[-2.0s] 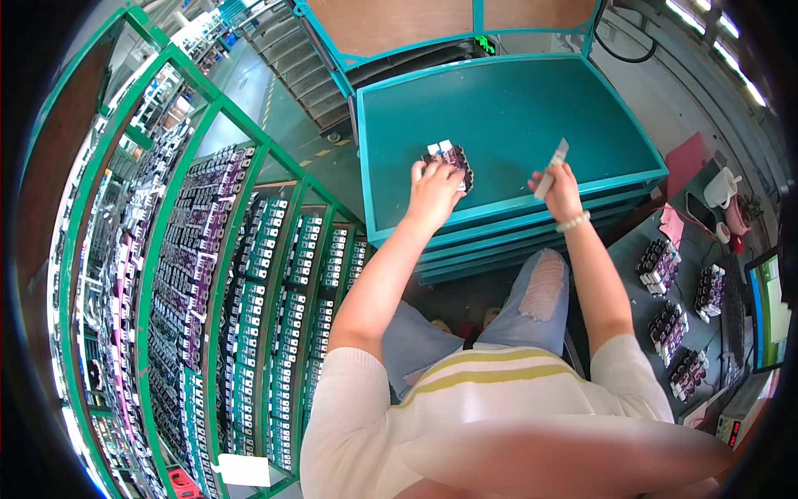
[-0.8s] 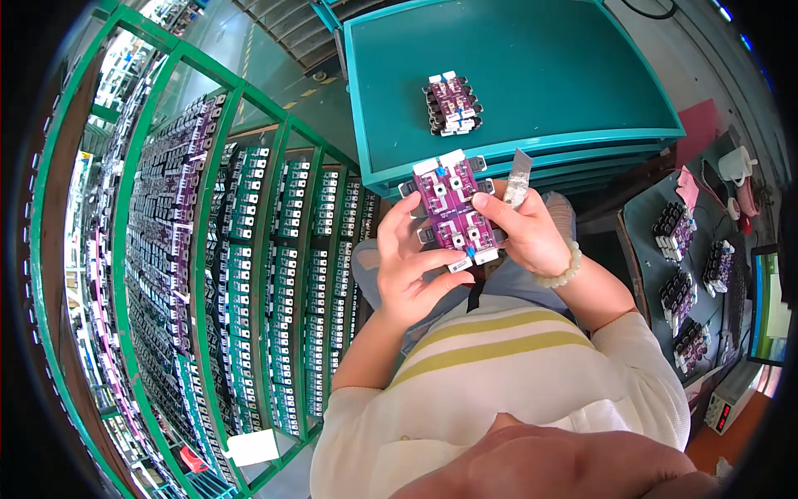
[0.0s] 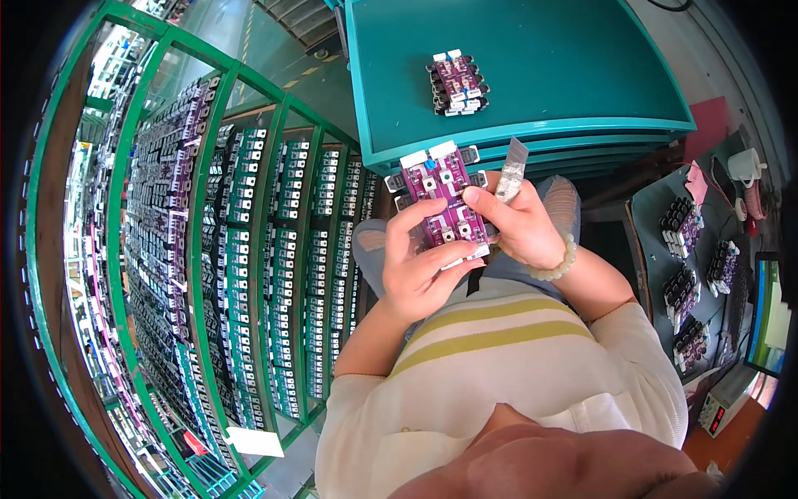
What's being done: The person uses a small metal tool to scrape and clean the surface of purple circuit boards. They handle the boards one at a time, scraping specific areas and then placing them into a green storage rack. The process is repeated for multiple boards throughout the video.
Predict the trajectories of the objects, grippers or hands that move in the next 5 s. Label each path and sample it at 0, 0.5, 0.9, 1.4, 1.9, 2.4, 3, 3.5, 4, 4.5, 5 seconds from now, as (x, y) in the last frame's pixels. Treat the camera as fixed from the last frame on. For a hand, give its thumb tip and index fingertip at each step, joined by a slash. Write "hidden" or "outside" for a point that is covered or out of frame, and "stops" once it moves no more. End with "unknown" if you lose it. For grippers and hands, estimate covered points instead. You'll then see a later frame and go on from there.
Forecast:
small metal scraper blade: (511, 173) (501, 193) (486, 200) (478, 203) (467, 198) (467, 229) (468, 229) (479, 221) (481, 227) (483, 233) (471, 194)
purple circuit board: (445, 203) (444, 224) (445, 236) (447, 243) (440, 234) (421, 218) (426, 218) (423, 218) (427, 219) (433, 219) (449, 224)
left hand: (475, 265)/(472, 252) (426, 215)/(438, 186) (430, 232)/(437, 209) (436, 240)/(430, 207) (428, 234)/(419, 203) (408, 214)/(414, 182) (414, 212)/(415, 183) (412, 212)/(411, 181) (417, 212)/(416, 183) (419, 212)/(425, 182) (437, 223)/(430, 193)
right hand: (470, 191)/(467, 203) (472, 216)/(460, 213) (490, 213)/(493, 202) (475, 215)/(483, 207) (466, 211)/(476, 207) (462, 241)/(472, 223) (463, 243)/(474, 229) (476, 234)/(485, 216) (478, 240)/(490, 223) (481, 242)/(490, 228) (465, 207)/(482, 192)

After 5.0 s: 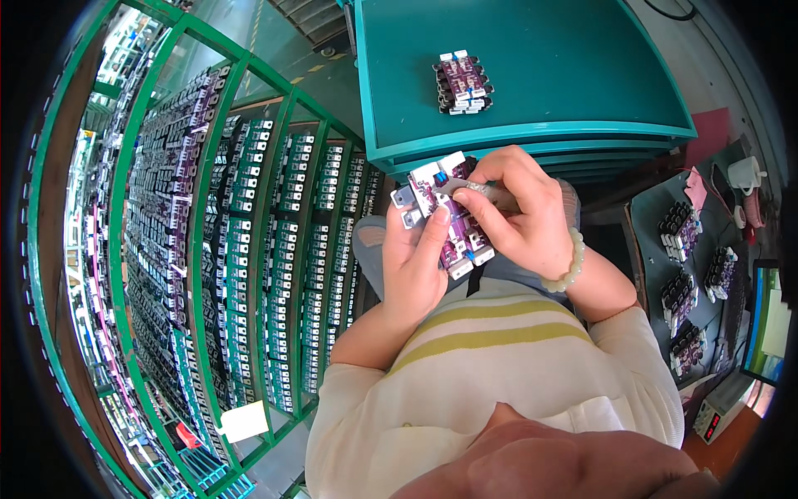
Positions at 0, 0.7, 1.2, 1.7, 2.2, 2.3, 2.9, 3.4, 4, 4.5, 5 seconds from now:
small metal scraper blade: (474, 187) (515, 161) (523, 163) (503, 171) (510, 177) (527, 182) (525, 171) (556, 192) (528, 180) (534, 184) (538, 183)
purple circuit board: (451, 216) (465, 203) (467, 204) (454, 199) (450, 202) (459, 188) (456, 191) (436, 181) (452, 184) (460, 189) (465, 189)
left hand: (440, 215)/(434, 185) (406, 184)/(438, 175) (417, 185)/(443, 182) (397, 183)/(427, 182) (391, 192)/(418, 179) (390, 187)/(402, 159) (429, 197)/(440, 173) (381, 188)/(417, 148) (395, 196)/(422, 156) (411, 199)/(427, 164) (407, 196)/(421, 166)
right hand: (468, 200)/(484, 185) (490, 161)/(481, 162) (492, 162)/(485, 163) (502, 150)/(472, 158) (484, 193)/(475, 181) (488, 189)/(484, 173) (503, 172)/(486, 172) (523, 180)/(513, 150) (495, 172)/(478, 178) (503, 176)/(485, 180) (507, 176)/(489, 180)

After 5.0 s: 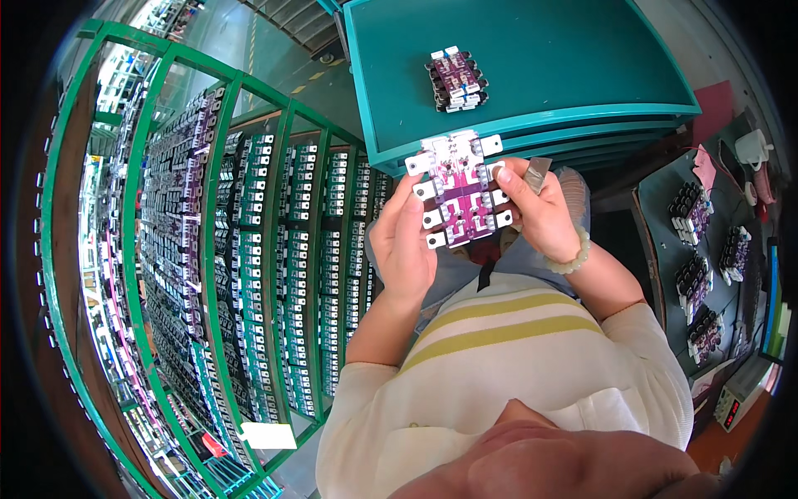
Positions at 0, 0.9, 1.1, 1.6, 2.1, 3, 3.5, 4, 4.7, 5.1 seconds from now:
small metal scraper blade: (535, 176) (530, 171) (537, 172) (536, 182) (536, 184) (533, 187) (522, 191) (512, 170) (495, 177) (506, 159)
purple circuit board: (461, 188) (452, 189) (454, 188) (452, 190) (452, 197) (450, 200) (445, 197) (432, 206) (425, 211) (410, 200)
left hand: (403, 200)/(416, 169) (402, 195)/(415, 167) (390, 196)/(405, 167) (396, 205)/(407, 173) (396, 215)/(406, 180) (393, 216)/(405, 182) (386, 204)/(427, 177) (428, 218)/(447, 176) (424, 228)/(438, 181) (406, 216)/(418, 164)
right hand: (503, 171)/(486, 177) (509, 164)/(492, 183) (514, 166)/(499, 187) (509, 180)/(484, 182) (508, 183)/(484, 183) (506, 185)/(479, 186) (485, 197)/(477, 203) (511, 178)/(514, 168) (494, 184)/(503, 170) (516, 162)/(503, 161)

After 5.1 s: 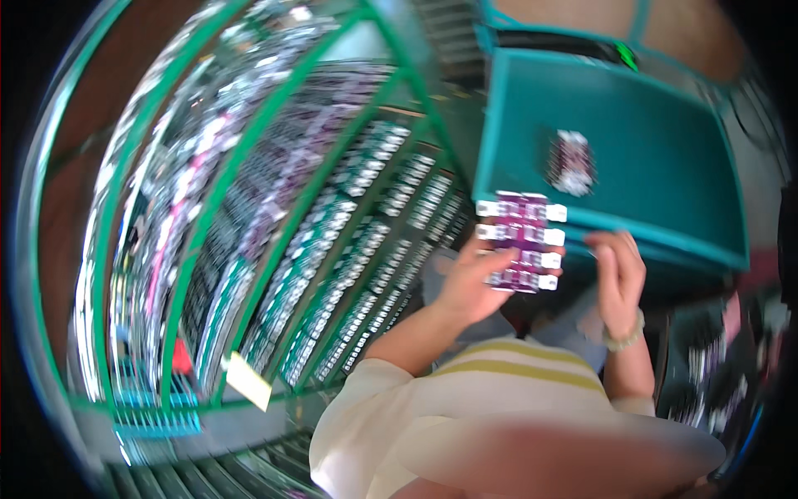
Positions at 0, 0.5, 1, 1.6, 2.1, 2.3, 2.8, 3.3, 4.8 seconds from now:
small metal scraper blade: (595, 243) (598, 231) (582, 239) (594, 249) (594, 251) (592, 252) (585, 252) (601, 195) (560, 266)
purple circuit board: (520, 241) (121, 244) hidden (47, 154) hidden hidden hidden hidden hidden
purple circuit board: (572, 161) (572, 161) (572, 161) (572, 161) (572, 161) (572, 161) (572, 161) (572, 161) (491, 257)
left hand: (516, 251)/(534, 218) (156, 210)/(102, 246) unknown
right hand: (601, 248)/(592, 244) (585, 231)/(584, 234) (569, 236)/(568, 242) (581, 245)/(578, 249) (580, 249)/(575, 252) (579, 250)/(575, 254) (569, 250)/(566, 253) (592, 190)/(595, 185) (529, 278)/(533, 254)

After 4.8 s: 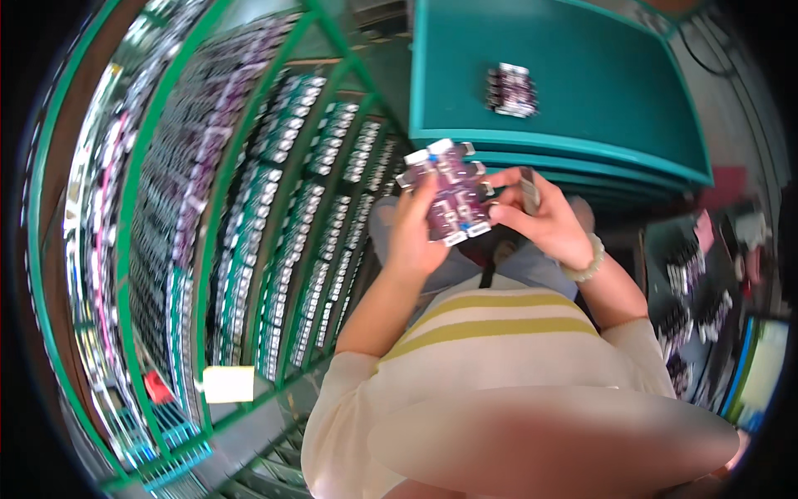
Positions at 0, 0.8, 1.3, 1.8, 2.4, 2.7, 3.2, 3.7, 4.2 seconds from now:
small metal scraper blade: (530, 192) (530, 179) (549, 190) (562, 194) (565, 186) (569, 183) (583, 182) stops
purple circuit board: (448, 192) (483, 218) (499, 222) (516, 219) (523, 219) (524, 215) (534, 208) stops
left hand: (432, 172)/(458, 157) (464, 192)/(484, 168) (462, 190)/(491, 174) (481, 190)/(493, 161) (483, 190)/(499, 167) (486, 187)/(487, 153) (515, 234)/(498, 184) (514, 227)/(498, 188) (496, 188)/(491, 155)
right hand: (497, 210)/(496, 183) (531, 188)/(519, 191) (530, 195)/(523, 201) (546, 187)/(531, 192) (548, 181)/(530, 190) (553, 175)/(534, 182) (567, 173)/(550, 179) stops

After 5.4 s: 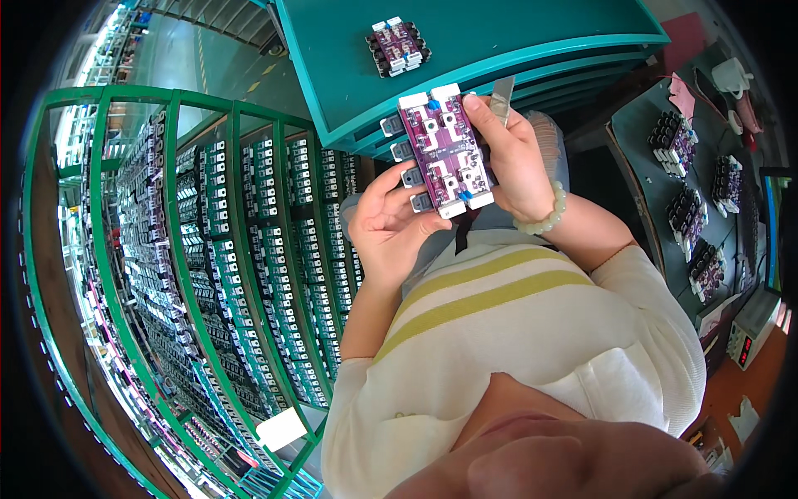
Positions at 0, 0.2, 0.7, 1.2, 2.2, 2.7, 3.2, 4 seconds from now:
small metal scraper blade: (500, 102) (488, 100) (482, 128) (482, 122) (482, 122) (486, 116) (463, 199) (501, 99)
purple circuit board: (445, 151) (441, 151) (411, 142) (406, 139) (420, 147) (431, 149) (412, 145) (423, 172)
left hand: (447, 219)/(407, 161) (438, 213)/(403, 157) (415, 201)/(379, 154) (411, 200)/(369, 150) (424, 216)/(385, 161) (432, 219)/(393, 160) (404, 180)/(399, 137) (389, 186)/(395, 148)
right hand: (474, 101)/(454, 112) (471, 99)/(444, 112) (473, 134)/(433, 107) (479, 146)/(426, 106) (462, 148)/(428, 114) (461, 148)/(435, 116) (454, 177)/(428, 161) (474, 122)/(449, 100)

